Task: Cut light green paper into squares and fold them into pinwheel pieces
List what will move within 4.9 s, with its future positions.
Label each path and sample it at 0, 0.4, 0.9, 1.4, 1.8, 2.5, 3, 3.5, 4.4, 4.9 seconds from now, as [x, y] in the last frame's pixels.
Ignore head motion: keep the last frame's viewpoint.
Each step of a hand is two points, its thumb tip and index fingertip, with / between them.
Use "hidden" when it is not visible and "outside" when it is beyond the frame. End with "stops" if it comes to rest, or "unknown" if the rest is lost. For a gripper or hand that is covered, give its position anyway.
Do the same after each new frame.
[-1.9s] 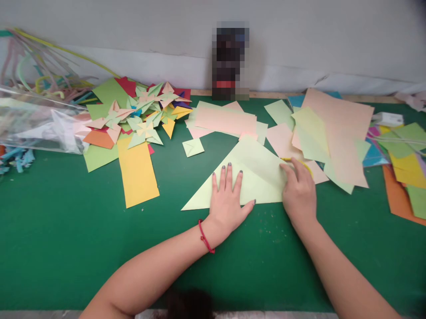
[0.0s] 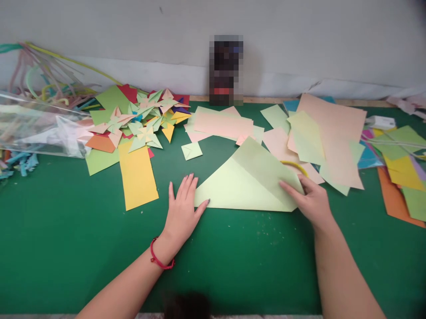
large folded light green paper sheet: [248, 179] [256, 175] [250, 176] [251, 169] [232, 168] [226, 167] [231, 186] [234, 189] [236, 195] [234, 188]
left hand: [206, 199]/[199, 178] [200, 196]/[198, 192] [194, 187]/[188, 187] [185, 182]/[194, 170] [204, 184]/[212, 192] [211, 181]/[216, 191] [210, 189]/[211, 206] [210, 189]/[212, 202] stops
right hand: [281, 185]/[284, 177] [292, 180]/[294, 171] [290, 183]/[292, 172] [292, 179]/[294, 169] [273, 183]/[275, 172] [270, 183]/[269, 179] [268, 181]/[260, 174] [259, 186]/[253, 182] [245, 162]/[243, 167] [243, 165]/[250, 171]

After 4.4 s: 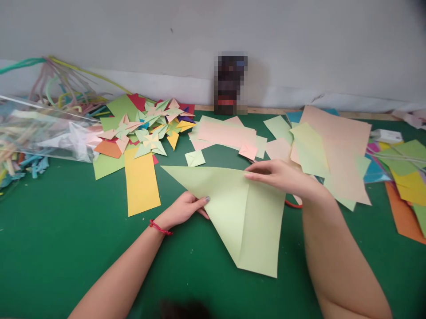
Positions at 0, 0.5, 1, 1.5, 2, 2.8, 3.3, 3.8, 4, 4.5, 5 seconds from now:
large folded light green paper sheet: [238, 207] [236, 202] [236, 202] [240, 210] [240, 211] [235, 208] [230, 197] [230, 188] [227, 186] [223, 174] [226, 171]
left hand: [211, 199]/[214, 209] [211, 197]/[213, 208] [211, 197]/[214, 209] [206, 189]/[207, 195] [192, 177]/[195, 177] [209, 196]/[205, 215] [213, 202]/[214, 199] [213, 201]/[196, 214] [212, 198]/[200, 213] [208, 190]/[204, 198] [204, 184]/[198, 196]
right hand: [248, 173]/[246, 178] [246, 176]/[253, 182] [246, 176]/[252, 182] [245, 178]/[249, 182] [246, 179]/[248, 184] [244, 174]/[245, 179] [243, 170]/[244, 174] [246, 166]/[246, 170] [245, 164]/[246, 169] [243, 160]/[244, 164] [247, 156]/[247, 160]

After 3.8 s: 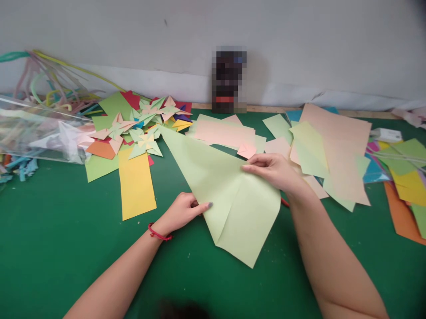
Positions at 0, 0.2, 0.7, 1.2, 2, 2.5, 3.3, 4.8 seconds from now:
large folded light green paper sheet: [228, 191] [225, 188] [220, 175] [224, 173] [224, 167] [227, 198] [217, 187] [165, 102]
scissors with red and yellow handles: [285, 202] [285, 202] [285, 202] [285, 202] [285, 202] [281, 191] [279, 183] [274, 195]
left hand: [211, 203]/[193, 217] [210, 201]/[197, 216] [205, 193]/[202, 200] [201, 187]/[195, 199] [200, 188]/[199, 199] [206, 196]/[202, 205] [203, 189]/[199, 210] [171, 132]/[176, 148]
right hand: [244, 168]/[245, 172] [243, 166]/[245, 171] [242, 161]/[243, 165] [246, 158]/[246, 161] [249, 153]/[249, 157] [242, 170]/[243, 175] [284, 193]/[282, 186] [290, 196]/[245, 195]

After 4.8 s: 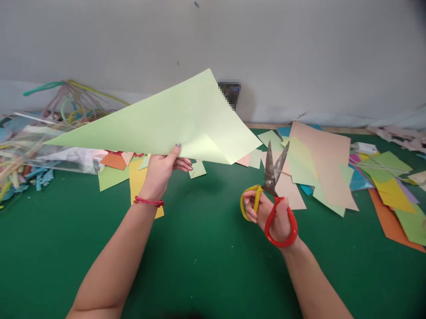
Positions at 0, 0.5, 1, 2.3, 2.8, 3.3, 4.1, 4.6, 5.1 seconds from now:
large folded light green paper sheet: [181, 122] [171, 117] [190, 130] [188, 130] [189, 130] [188, 130] [188, 129] [192, 131] [206, 138]
scissors with red and yellow handles: [270, 193] [250, 203] [252, 206] [250, 206] [250, 207] [249, 206] [246, 203] [248, 203] [252, 203]
left hand: [184, 146]/[187, 158] [183, 143]/[188, 156] [200, 152]/[204, 173] [199, 152]/[203, 171] [199, 152]/[203, 171] [198, 151]/[202, 172] [196, 151]/[199, 172] [199, 153]/[202, 175] [209, 158]/[209, 178]
right hand: [284, 198]/[247, 199] [249, 210]/[249, 221] [248, 207]/[249, 221] [245, 207]/[247, 222] [243, 208]/[250, 225] [242, 209]/[255, 226] [241, 211]/[252, 223] [247, 213]/[238, 210] [245, 208]/[236, 206]

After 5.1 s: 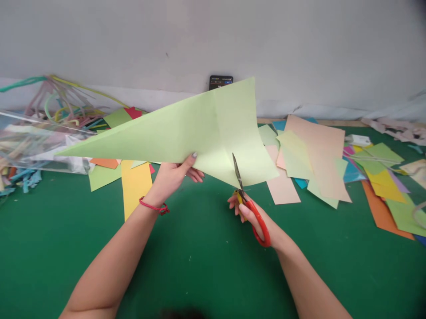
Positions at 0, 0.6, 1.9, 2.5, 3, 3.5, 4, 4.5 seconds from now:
large folded light green paper sheet: [196, 134] [196, 135] [196, 135] [194, 135] [194, 135] [188, 133] [190, 137] [198, 141]
left hand: [199, 154]/[201, 174] [198, 154]/[201, 171] [200, 154]/[201, 173] [200, 154]/[201, 176] [199, 154]/[201, 177] [197, 153]/[199, 175] [199, 154]/[201, 175] [205, 160]/[206, 180]
right hand: [238, 204]/[230, 202] [236, 202]/[234, 210] [236, 201]/[240, 214] [237, 201]/[244, 215] [236, 202]/[246, 217] [236, 202]/[232, 209] [240, 208]/[232, 208] [246, 221]/[227, 199]

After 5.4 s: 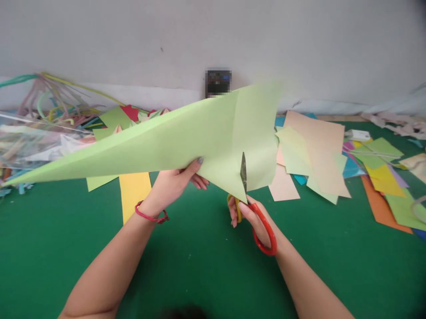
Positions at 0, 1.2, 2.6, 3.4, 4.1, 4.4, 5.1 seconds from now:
large folded light green paper sheet: [194, 139] [199, 140] [198, 139] [194, 136] [207, 144] [210, 143] [217, 153]
scissors with red and yellow handles: [248, 198] [251, 200] [252, 199] [251, 199] [252, 207] [255, 208] [260, 206]
left hand: [204, 159]/[206, 183] [208, 163]/[208, 183] [208, 162]/[209, 183] [207, 161]/[207, 183] [212, 168]/[211, 188] [213, 170]/[214, 191] [221, 178]/[221, 200]
right hand: [237, 201]/[231, 207] [233, 202]/[233, 206] [237, 201]/[241, 212] [237, 200]/[238, 206] [249, 228]/[231, 186] [241, 231]/[230, 186] [239, 200]/[231, 193]

